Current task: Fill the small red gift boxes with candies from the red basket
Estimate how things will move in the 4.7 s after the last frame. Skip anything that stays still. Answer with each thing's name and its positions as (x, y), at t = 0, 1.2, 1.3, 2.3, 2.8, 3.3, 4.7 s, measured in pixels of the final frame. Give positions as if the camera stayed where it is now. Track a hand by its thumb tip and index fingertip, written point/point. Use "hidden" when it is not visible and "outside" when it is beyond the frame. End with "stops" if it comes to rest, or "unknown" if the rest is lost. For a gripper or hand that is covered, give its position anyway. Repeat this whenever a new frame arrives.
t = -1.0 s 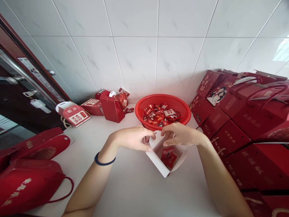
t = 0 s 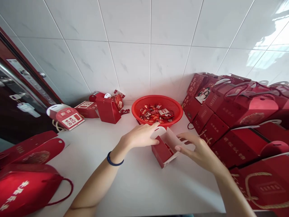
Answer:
small red gift box: (166, 149) (165, 153) (165, 153) (168, 153) (194, 172) outside outside
left hand: (157, 142)/(159, 131) (159, 147)/(163, 149) (160, 145)/(165, 148) (167, 151)/(164, 148) (164, 146)/(167, 138) (157, 140)/(160, 132) (156, 141)/(157, 132)
right hand: (175, 146)/(173, 139) (170, 148)/(170, 143) (170, 147)/(171, 140) (163, 162)/(169, 144) (199, 185)/(199, 157) outside outside

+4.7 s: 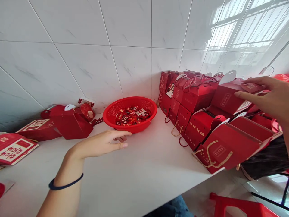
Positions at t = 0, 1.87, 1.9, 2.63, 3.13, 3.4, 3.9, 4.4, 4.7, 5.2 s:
small red gift box: (233, 99) (210, 108) (210, 108) hidden hidden hidden hidden hidden hidden hidden
small red gift box with gold rope handles: (14, 149) (14, 149) (14, 149) (10, 148) (75, 145) (103, 144) (146, 142) (142, 147) (138, 151) (142, 149)
left hand: (129, 144)/(133, 135) (124, 138)/(128, 131) (124, 138)/(128, 130) (28, 118)/(20, 124) unknown
right hand: (235, 91)/(240, 85) (153, 181)/(146, 177) (146, 179)/(140, 178) (140, 172)/(135, 176) (141, 170)/(136, 174) (143, 157)/(138, 154) (148, 145)/(144, 130) (145, 151)/(143, 134) (153, 141)/(152, 137) (155, 140)/(155, 138)

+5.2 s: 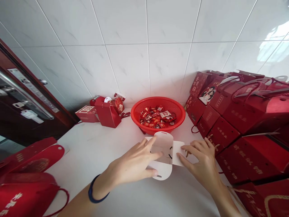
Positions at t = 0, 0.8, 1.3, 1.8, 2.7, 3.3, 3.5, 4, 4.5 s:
small red gift box with gold rope handles: (162, 154) (168, 155) (167, 153) (165, 151) stops
left hand: (155, 172)/(161, 160) (157, 167)/(160, 164) (155, 165)/(161, 161) (156, 165)/(162, 155) (150, 132)/(154, 124) (154, 124)/(158, 121) (158, 117)/(162, 110) (160, 115)/(163, 106) (163, 113)/(158, 114)
right hand: (180, 152)/(181, 149) (171, 154)/(171, 138) (172, 149)/(173, 133) (178, 135)/(177, 132) (164, 114)/(164, 113) (166, 112)/(165, 112) (166, 112)/(165, 110) (165, 112)/(167, 109) (172, 105)/(173, 105)

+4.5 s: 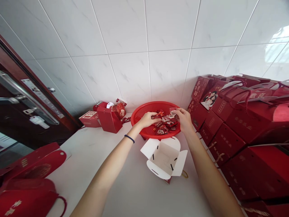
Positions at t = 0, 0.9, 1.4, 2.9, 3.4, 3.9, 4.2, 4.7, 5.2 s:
left hand: (163, 119)/(158, 120) (154, 115)/(152, 119) (159, 123)/(157, 120) (164, 119)/(163, 120) (159, 129)/(159, 124) unknown
right hand: (172, 111)/(173, 111) (173, 110)/(174, 109) (175, 109)/(174, 108) (180, 106)/(181, 107) (179, 107)/(180, 107) (176, 111)/(179, 106) (174, 111)/(177, 107) (173, 110)/(174, 108) (173, 111)/(172, 107)

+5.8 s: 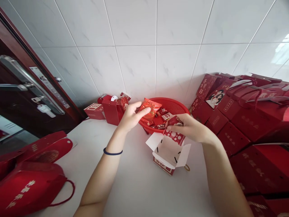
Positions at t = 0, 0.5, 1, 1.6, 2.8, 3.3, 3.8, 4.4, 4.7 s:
small red gift box with gold rope handles: (168, 154) (168, 154) (168, 154) (168, 154) (168, 154) (169, 156) (171, 155) (165, 162) (165, 161)
bunch of red patterned candy packets: (174, 131) (170, 130) (167, 159) (167, 159) hidden hidden hidden hidden hidden
orange-red candy pouch: (149, 111) (148, 111) (156, 119) (171, 129) (167, 152) (168, 155) hidden hidden hidden
left hand: (153, 108)/(153, 108) (151, 109)/(151, 108) (159, 117)/(160, 117) (163, 123)/(165, 118) (152, 135)/(149, 139) (156, 146)/(151, 148) (164, 180)/(177, 152) (164, 159)/(152, 152) (166, 161)/(164, 151)
right hand: (167, 128)/(168, 130) (166, 138)/(167, 138) (167, 127)/(165, 127) (172, 126)/(175, 127) (168, 146)/(166, 149) (186, 155)/(186, 142) (172, 155)/(173, 136) (176, 155)/(172, 152) (176, 156)/(172, 156)

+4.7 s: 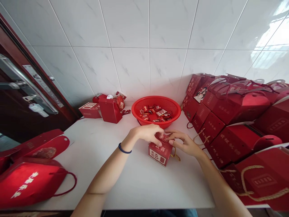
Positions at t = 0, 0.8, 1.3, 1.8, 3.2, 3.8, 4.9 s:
small red gift box with gold rope handles: (160, 149) (161, 147) (161, 148) (164, 142) (177, 145) (177, 146) outside
left hand: (161, 146)/(159, 139) (162, 146)/(158, 137) (163, 146)/(158, 138) (158, 121)/(160, 113) (182, 147)/(175, 146) (180, 143)/(172, 142) (244, 144)/(239, 127)
right hand: (169, 140)/(165, 142) (170, 135)/(167, 133) (172, 142)/(172, 136) (186, 126)/(183, 120) (180, 136)/(179, 140) (181, 132)/(179, 135) outside

